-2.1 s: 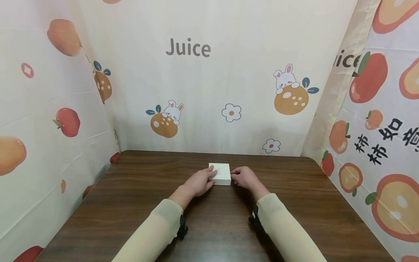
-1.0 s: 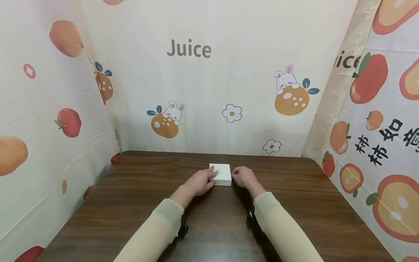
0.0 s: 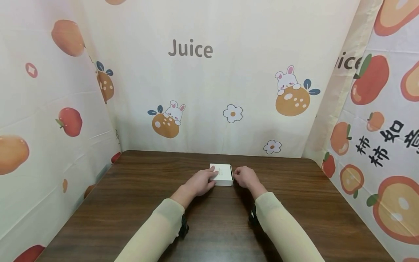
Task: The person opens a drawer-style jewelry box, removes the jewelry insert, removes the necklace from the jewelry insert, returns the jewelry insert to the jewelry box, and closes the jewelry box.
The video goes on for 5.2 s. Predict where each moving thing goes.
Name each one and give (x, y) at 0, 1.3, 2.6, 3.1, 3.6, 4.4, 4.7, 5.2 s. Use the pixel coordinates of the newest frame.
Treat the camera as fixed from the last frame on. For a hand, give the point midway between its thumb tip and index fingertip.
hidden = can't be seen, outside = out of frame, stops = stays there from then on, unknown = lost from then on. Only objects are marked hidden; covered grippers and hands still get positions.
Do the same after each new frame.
right hand: (235, 178) (238, 178) (241, 179) (242, 179) (243, 179) (246, 179) stops

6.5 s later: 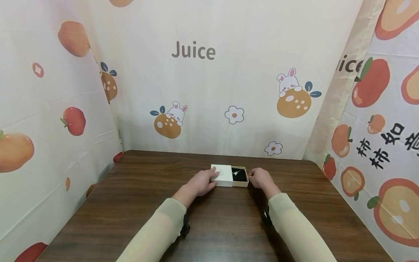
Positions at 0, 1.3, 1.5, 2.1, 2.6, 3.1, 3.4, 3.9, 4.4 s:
right hand: (251, 180) (252, 181) (252, 181) (249, 169) (245, 174) (246, 175) (245, 172) (247, 174) (247, 175)

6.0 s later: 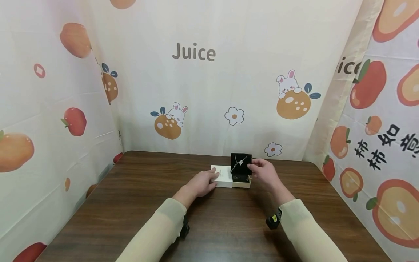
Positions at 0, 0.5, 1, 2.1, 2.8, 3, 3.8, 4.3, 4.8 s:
black square jewelry insert: (241, 164) (239, 161) (233, 159) (226, 162) stops
silver pendant necklace: (240, 162) (238, 159) (232, 158) (225, 161) stops
left hand: (218, 179) (218, 180) (219, 179) (219, 182) (217, 175) (213, 168) (223, 162) (225, 166) (226, 164)
right hand: (249, 165) (247, 162) (242, 160) (235, 162) stops

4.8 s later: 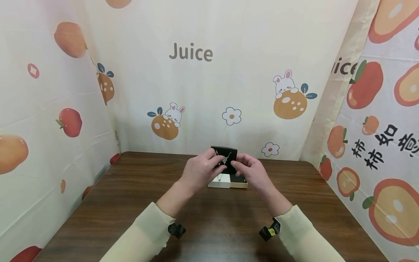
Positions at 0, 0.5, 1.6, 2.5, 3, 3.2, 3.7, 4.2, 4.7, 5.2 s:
black square jewelry insert: (225, 161) (226, 162) (223, 164) (222, 166) (222, 169) (222, 170) (222, 170) (222, 172) (224, 169) (224, 168)
silver pendant necklace: (225, 160) (226, 161) (223, 153) (215, 141) (210, 135) (207, 131) (202, 127) (191, 124) (187, 128) (182, 135)
left hand: (225, 164) (225, 164) (223, 151) (210, 134) (202, 124) (197, 121) (190, 115) (187, 112) (184, 118) (180, 127)
right hand: (232, 162) (232, 164) (231, 165) (231, 168) stops

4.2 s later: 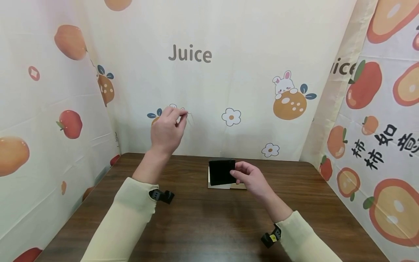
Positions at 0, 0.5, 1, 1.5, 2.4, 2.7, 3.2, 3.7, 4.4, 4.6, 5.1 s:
silver pendant necklace: (190, 125) (187, 129) (182, 136) (174, 144) (159, 162) (158, 178) (160, 182) (163, 181) stops
left hand: (186, 113) (184, 119) (180, 128) (170, 136) (156, 154) (157, 161) (160, 169) (161, 180) (159, 183) (159, 182) (168, 175)

